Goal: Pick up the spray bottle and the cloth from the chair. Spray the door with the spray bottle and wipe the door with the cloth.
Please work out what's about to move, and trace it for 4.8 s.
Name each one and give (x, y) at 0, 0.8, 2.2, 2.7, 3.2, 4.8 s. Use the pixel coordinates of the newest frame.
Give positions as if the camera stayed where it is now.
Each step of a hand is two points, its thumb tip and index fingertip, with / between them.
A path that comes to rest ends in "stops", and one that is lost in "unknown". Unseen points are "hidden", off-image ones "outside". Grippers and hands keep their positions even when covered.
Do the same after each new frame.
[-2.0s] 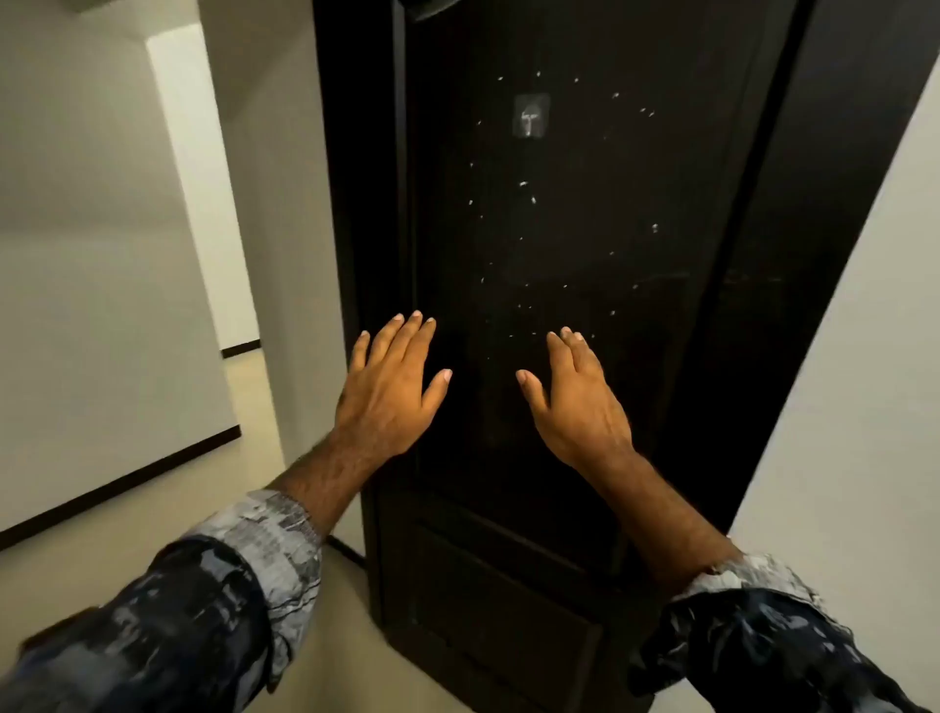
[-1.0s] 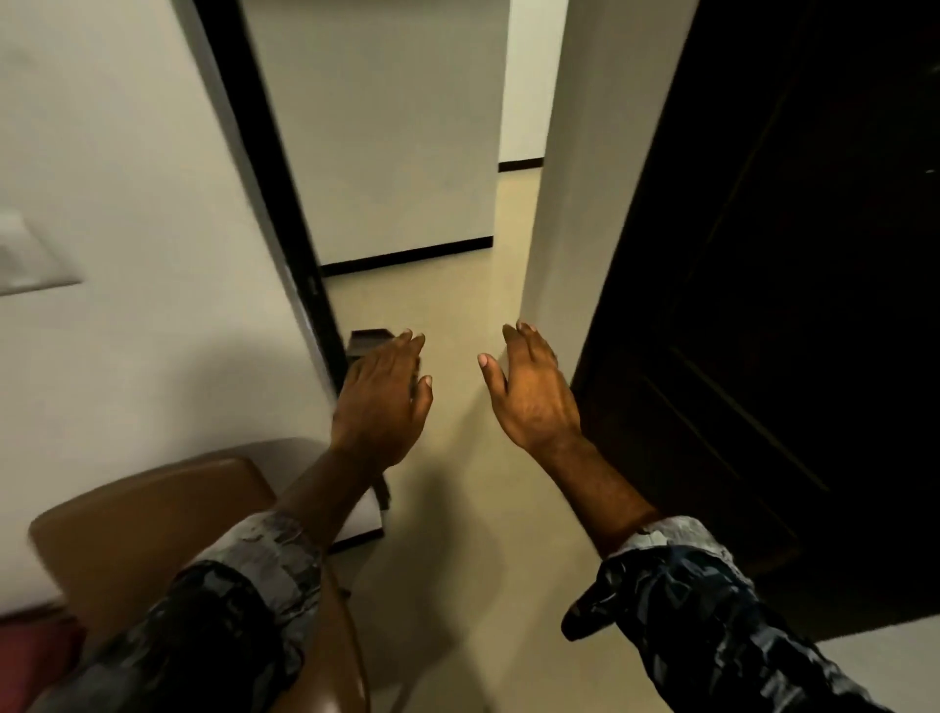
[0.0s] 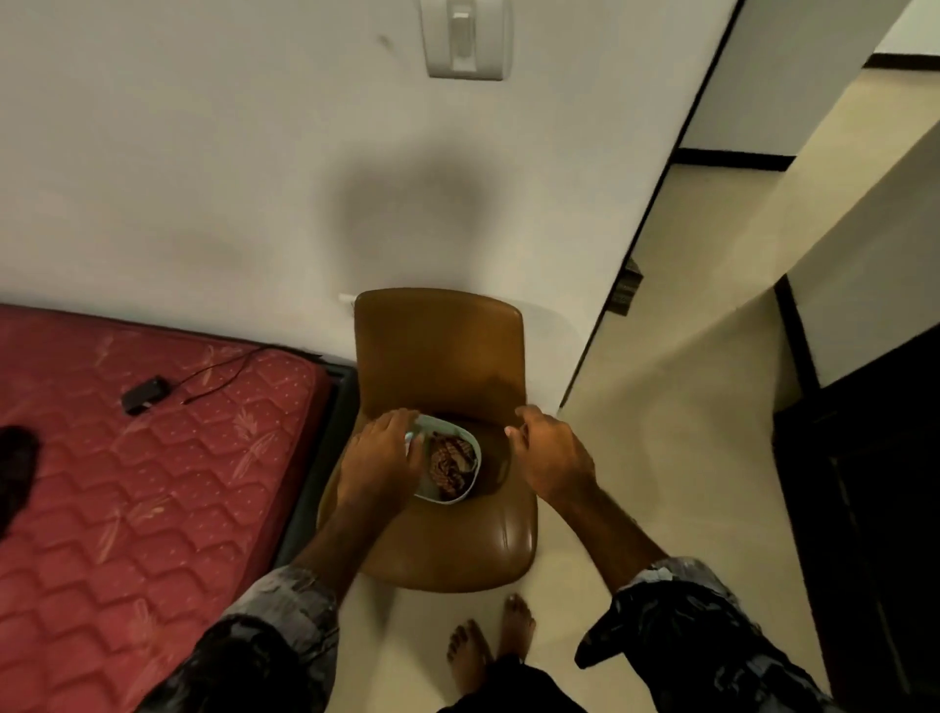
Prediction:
white spray bottle with blue nozzle: hidden (398, 445) hidden (361, 434) hidden outside
red checkered cloth: (451, 463) (438, 458) hidden (461, 426) (560, 466) outside
left hand: (421, 440)/(415, 418) (388, 455)/(369, 437) unknown
right hand: (508, 425)/(520, 411) (442, 462)/(454, 452) unknown

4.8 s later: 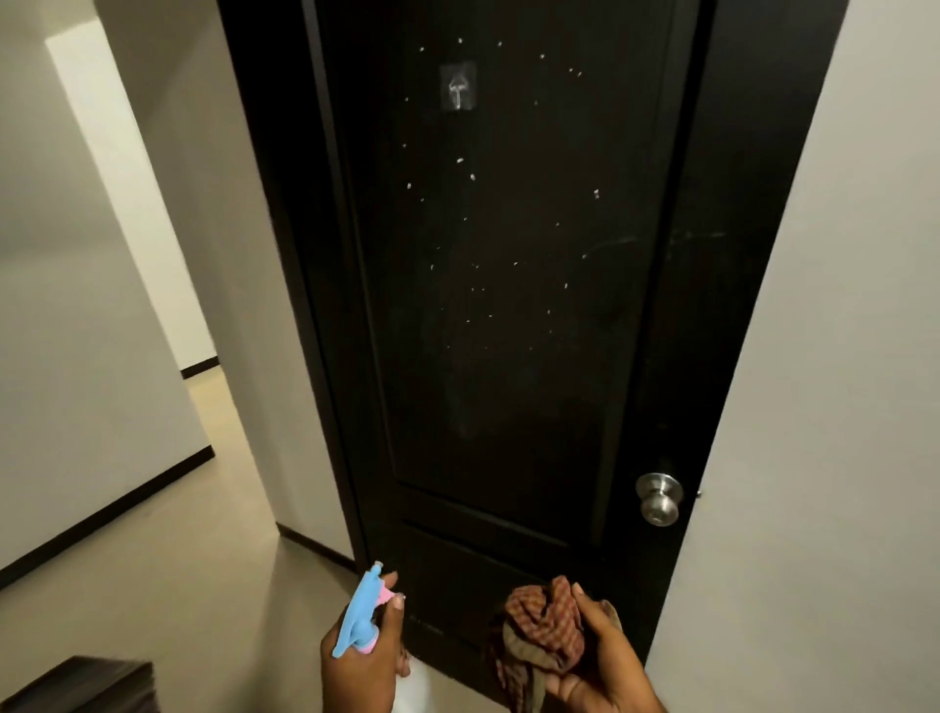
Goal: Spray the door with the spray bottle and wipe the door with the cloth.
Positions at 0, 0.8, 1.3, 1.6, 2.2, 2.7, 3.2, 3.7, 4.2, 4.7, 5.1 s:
white spray bottle with blue nozzle: (382, 654) (355, 385) (380, 235) (380, 138) (382, 118) (376, 158) (357, 214) (355, 225) (368, 232) (380, 229) (374, 244)
red checkered cloth: (539, 635) (551, 436) (588, 244) (573, 184) (557, 157) (482, 16) (455, 70) (442, 113) (521, 83) (465, 211) (445, 216)
left hand: (243, 647)/(184, 656) (373, 336)/(370, 351) (403, 171)/(394, 175) (410, 68)/(397, 82) (414, 57)/(400, 59) (408, 99)/(390, 93) (376, 157)/(362, 157) (366, 167)/(351, 165) (379, 173)/(364, 170) (394, 168)/(376, 167) (387, 187)/(370, 188)
right hand: (565, 593)/(553, 608) (461, 478)/(491, 477) (585, 225)/(607, 198) (560, 170)/(590, 136) (548, 127)/(580, 94) outside (409, 55)/(417, 14) (402, 96)/(400, 71) (496, 27)/outside (437, 194)/(447, 159) (416, 199)/(419, 174)

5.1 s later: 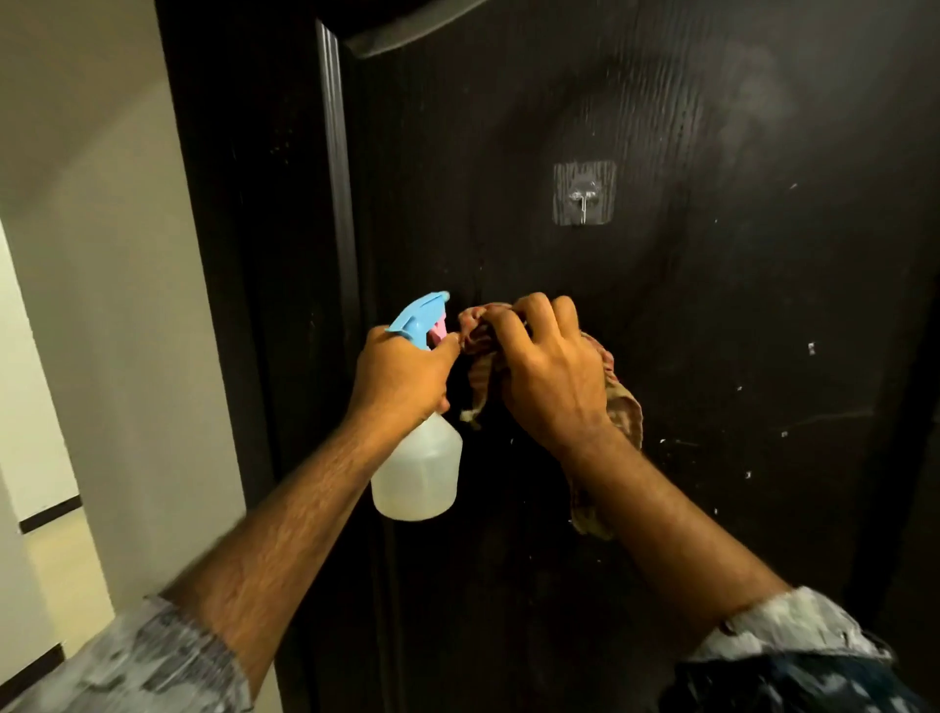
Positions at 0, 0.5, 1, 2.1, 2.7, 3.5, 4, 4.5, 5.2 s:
white spray bottle with blue nozzle: (419, 413) (404, 441) (433, 458) (543, 452) (561, 478) (623, 509) (520, 563) (436, 627) (416, 655)
red checkered cloth: (551, 375) (535, 421) (591, 318) (682, 453) (703, 444) (758, 483) (647, 449) (571, 560) (534, 567)
left hand: (451, 330)/(411, 327) (428, 357)/(400, 356) (461, 376)/(434, 368) (583, 368)/(550, 377) (599, 392)/(572, 394) (673, 418)/(634, 421) (552, 476)/(530, 481) (463, 536)/(450, 548) (442, 566)/(428, 571)
right hand: (500, 348)/(504, 311) (488, 393)/(484, 374) (570, 260)/(574, 239) (654, 412)/(651, 383) (696, 397)/(709, 366) (780, 443)/(800, 411) (652, 403)/(668, 374) (545, 528)/(535, 499) (499, 543)/(490, 518)

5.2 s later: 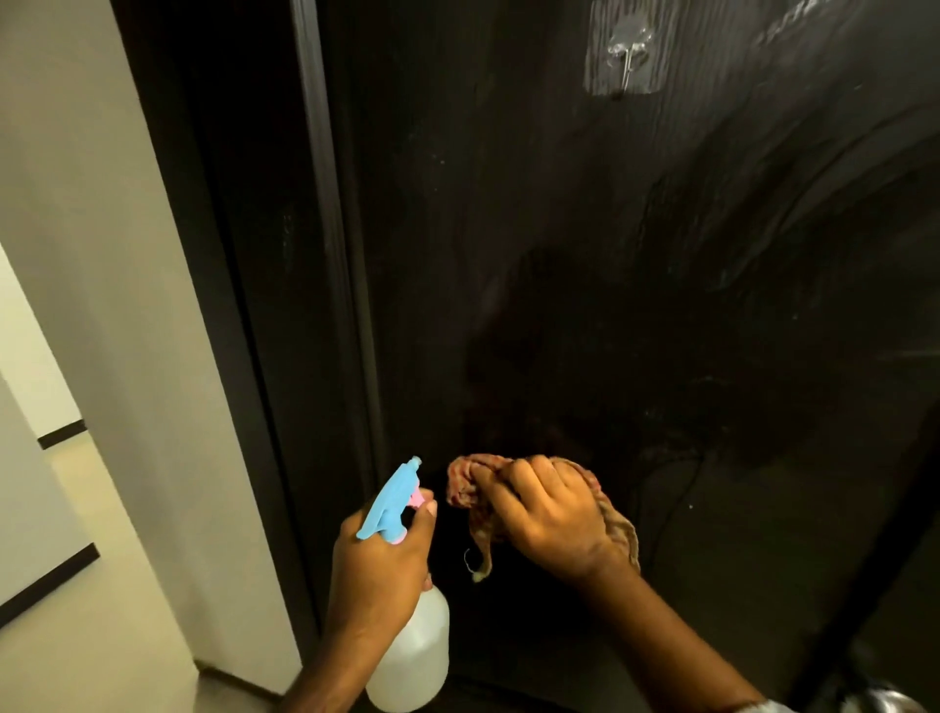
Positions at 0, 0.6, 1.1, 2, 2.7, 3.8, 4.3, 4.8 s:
white spray bottle with blue nozzle: (402, 591) (411, 591) (419, 580) (477, 589) (500, 571) (533, 581) (540, 584) (521, 542)
red checkered cloth: (532, 507) (538, 257) (550, 556) (632, 595) (916, 356) outside outside outside
left hand: (433, 503)/(418, 507) (439, 508)/(410, 505) (440, 503)/(424, 521) (501, 508)/(484, 527) (532, 487)/(514, 510) (568, 497)/(559, 510) (578, 504)/(546, 532) (547, 470)/(536, 515)
right hand: (495, 481)/(486, 455) (529, 182)/(536, 159) (519, 534)/(509, 516) (634, 574)/(630, 546) outside outside outside outside

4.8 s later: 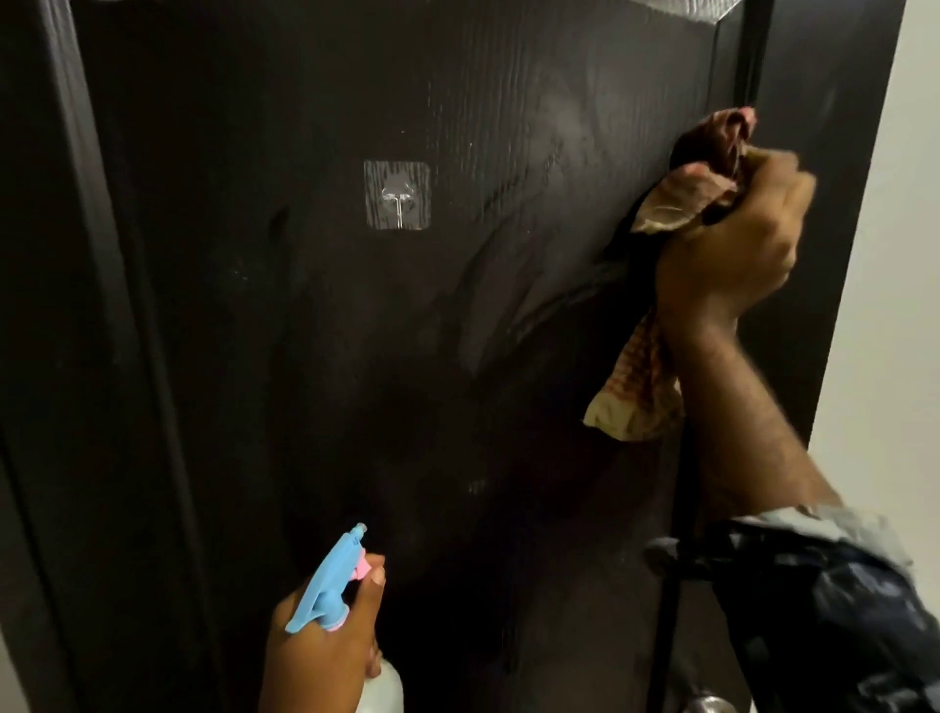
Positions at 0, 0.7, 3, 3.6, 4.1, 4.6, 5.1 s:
white spray bottle with blue nozzle: (355, 654) (234, 542) hidden outside outside outside outside
red checkered cloth: (679, 243) (568, 154) (150, 534) outside (373, 526) outside outside
left hand: (380, 566)/(373, 619) (262, 441)/(248, 460) unknown
right hand: (730, 161)/(748, 175) (575, 47)/(618, 20) (75, 552)/(67, 523) outside (363, 503)/(365, 470) outside outside/(489, 697)

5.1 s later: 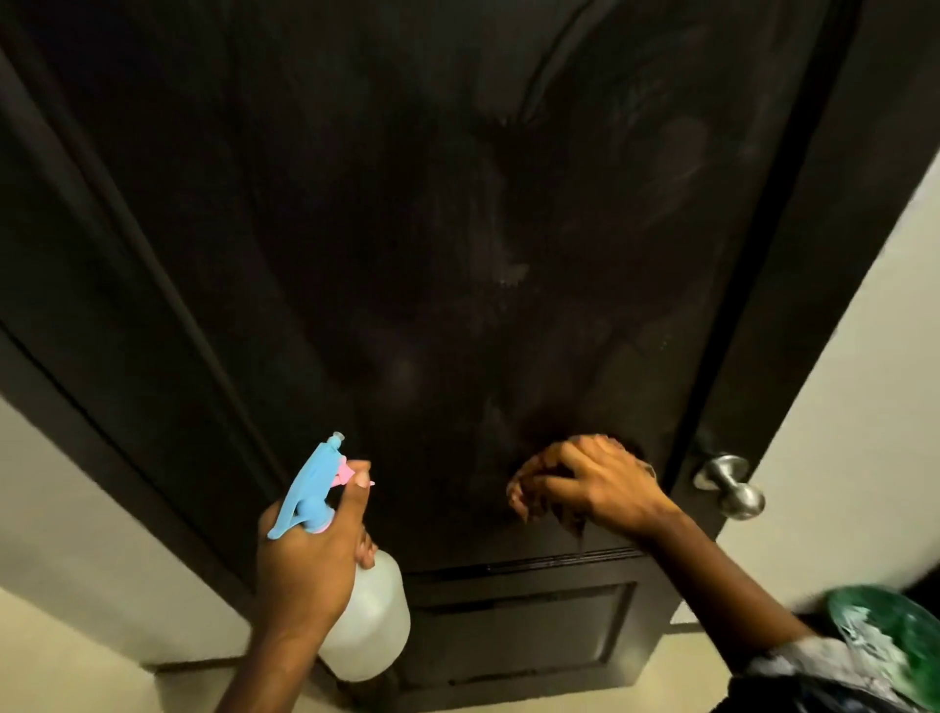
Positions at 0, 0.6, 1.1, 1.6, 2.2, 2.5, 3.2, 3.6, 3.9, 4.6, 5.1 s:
white spray bottle with blue nozzle: (347, 566) (410, 554) (469, 558) (509, 548) (530, 555) (533, 566) (535, 563) (533, 552) (521, 540) (497, 557) (482, 559)
red checkered cloth: (566, 488) (546, 437) (715, 350) (656, 429) (726, 484) (730, 523) (733, 490) (723, 511) (713, 511) (743, 413) (633, 453)
left hand: (359, 481)/(343, 511) (432, 472)/(417, 514) (503, 486)/(491, 506) (538, 477)/(533, 483) (564, 491)/(536, 498) (566, 497)/(538, 533) (567, 497)/(539, 529) (560, 481)/(530, 504) (541, 464)/(511, 494) (520, 479)/(498, 511) (507, 485)/(485, 502)
right hand: (553, 491)/(528, 474) (514, 426)/(543, 434) (716, 302)/(735, 302) (651, 392)/(664, 391) (699, 493)/(745, 465) (726, 480)/(736, 487) (730, 474)/(753, 460) (717, 484)/(734, 475) (673, 515)/(697, 502) (703, 407)/(760, 360) (637, 471)/(648, 421)

